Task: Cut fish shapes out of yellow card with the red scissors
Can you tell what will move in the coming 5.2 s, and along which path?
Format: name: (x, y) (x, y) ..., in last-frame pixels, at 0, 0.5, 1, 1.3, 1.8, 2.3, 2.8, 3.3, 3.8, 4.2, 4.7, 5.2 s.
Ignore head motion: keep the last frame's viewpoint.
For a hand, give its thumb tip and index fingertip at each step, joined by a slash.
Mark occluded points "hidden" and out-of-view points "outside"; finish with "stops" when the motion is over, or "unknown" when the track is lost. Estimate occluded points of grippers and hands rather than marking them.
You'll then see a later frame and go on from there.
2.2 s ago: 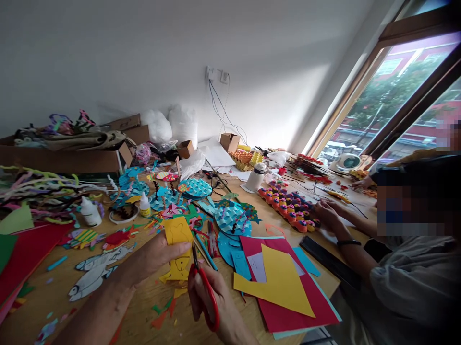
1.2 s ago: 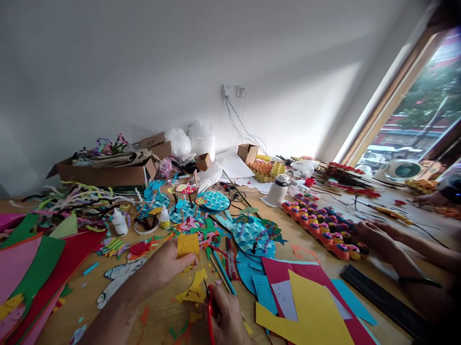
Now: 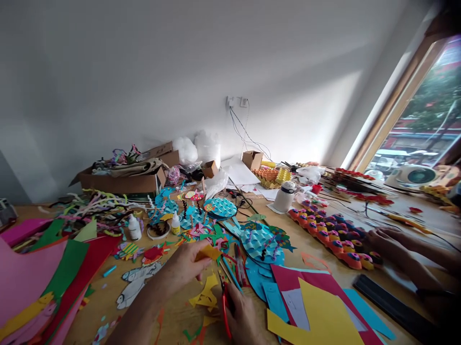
red-handled scissors: (225, 305) (234, 268) (221, 265) (243, 253) (237, 254) (214, 311) (218, 314) (220, 318) (219, 316) (221, 313) stops
yellow card piece with fish drawing: (210, 253) (195, 261) (195, 273) (212, 246) (206, 247) (201, 244) (208, 251) (208, 254) (208, 254) (210, 254) stops
left hand: (211, 258)/(211, 262) (184, 267)/(195, 264) unknown
right hand: (221, 299)/(219, 301) (215, 274)/(220, 269) (201, 271)/(213, 265) (227, 247)/(233, 247) (224, 245)/(228, 248) (200, 300)/(201, 337) (206, 303)/(205, 339) (203, 303)/(209, 339) (203, 302)/(210, 340) (207, 301)/(209, 337) stops

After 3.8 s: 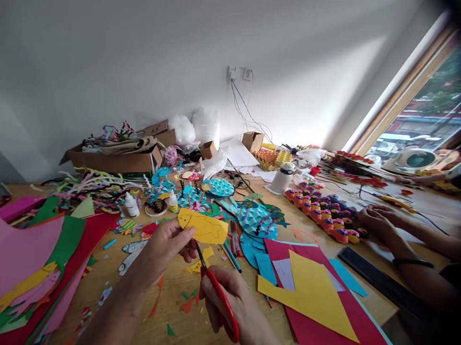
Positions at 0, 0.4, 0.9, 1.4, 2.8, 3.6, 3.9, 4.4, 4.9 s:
red-handled scissors: (213, 282) (215, 280) (215, 279) (216, 279) (219, 286) (221, 287) (226, 287) (229, 281) (226, 278)
yellow card piece with fish drawing: (204, 228) (206, 228) (206, 228) (207, 230) (212, 237) (213, 239) (210, 241) (208, 230) (208, 228)
left hand: (199, 230)/(197, 238) (201, 231)/(199, 239) (202, 231)/(200, 242) (203, 232)/(202, 242) (206, 234)/(205, 243) (205, 236)/(205, 244) (205, 240)/(201, 241) (210, 243)/(211, 240) (211, 239)/(215, 226)
right hand: (198, 271)/(204, 301) (202, 269)/(204, 299) (202, 269)/(204, 299) (205, 269)/(201, 300) (203, 276)/(213, 302) (207, 280)/(223, 302) (212, 283)/(232, 301) (219, 273)/(222, 300) (221, 274)/(216, 293)

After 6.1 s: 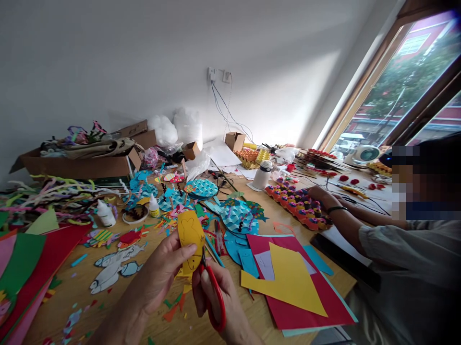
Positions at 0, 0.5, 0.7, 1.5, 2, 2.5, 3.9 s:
left hand: (199, 242)/(203, 230) (197, 239)/(204, 239) (197, 240)/(204, 240) (198, 242)/(205, 243) (200, 243)/(204, 245) (200, 244)/(206, 247) (198, 242)/(204, 242)

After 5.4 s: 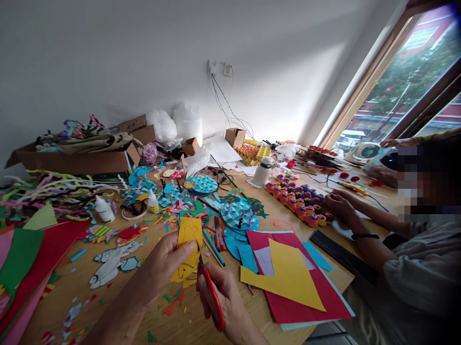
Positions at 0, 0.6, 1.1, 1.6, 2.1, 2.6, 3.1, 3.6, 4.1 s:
yellow card piece with fish drawing: (189, 245) (190, 247) (190, 249) (191, 251) (191, 251) (191, 252) stops
right hand: (198, 271)/(200, 295) (199, 272)/(201, 295) (200, 275)/(205, 298) (197, 274)/(204, 298) (198, 277)/(208, 299) (198, 277)/(208, 299) (198, 276)/(205, 299) (198, 274)/(206, 300) (200, 276)/(212, 299)

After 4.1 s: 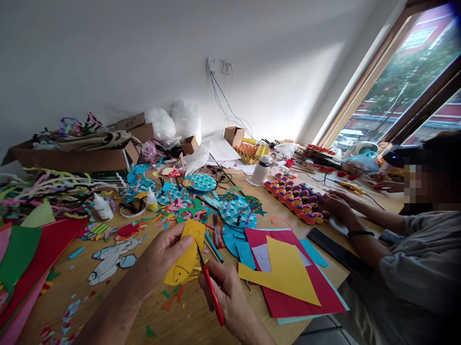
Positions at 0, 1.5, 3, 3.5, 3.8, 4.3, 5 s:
red-handled scissors: (207, 278) (217, 296) (217, 306) stops
yellow card piece with fish drawing: (188, 251) (199, 255) (204, 257) (204, 257) (206, 259) stops
left hand: (198, 238)/(203, 236) (202, 239)/(204, 232) (203, 239)/(202, 236) (203, 239)/(203, 239) (203, 240)/(202, 246) (205, 241)/(205, 242) (206, 243)/(208, 247)
right hand: (198, 271)/(210, 293) (198, 265)/(195, 296) (198, 271)/(192, 291) (199, 267)/(192, 289) (196, 270)/(190, 287) (197, 270)/(197, 289) (203, 277)/(198, 281)

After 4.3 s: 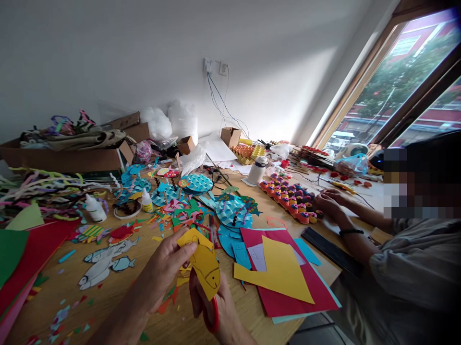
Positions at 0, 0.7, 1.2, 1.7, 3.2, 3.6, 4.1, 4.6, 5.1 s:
red-handled scissors: (214, 310) (211, 310) (212, 315) (214, 313) (212, 304) (212, 301) (208, 289) stops
yellow card piece with fish drawing: (203, 262) (203, 261) (202, 265) (200, 267) (192, 277) (192, 277) (188, 274) stops
left hand: (200, 242)/(200, 243) (201, 244)/(203, 248) (202, 243)/(203, 249) (203, 244)/(203, 250) (198, 251)/(197, 259) (199, 249)/(199, 257) (199, 246)/(198, 256) (201, 249)/(199, 258) (202, 250)/(196, 260)
right hand: (192, 272)/(192, 291) (198, 278)/(193, 282) (195, 274)/(187, 289) (199, 279)/(186, 296) (195, 279)/(186, 303) (196, 279)/(202, 303) (197, 277)/(198, 301) (200, 278)/(196, 298) (200, 277)/(199, 301)

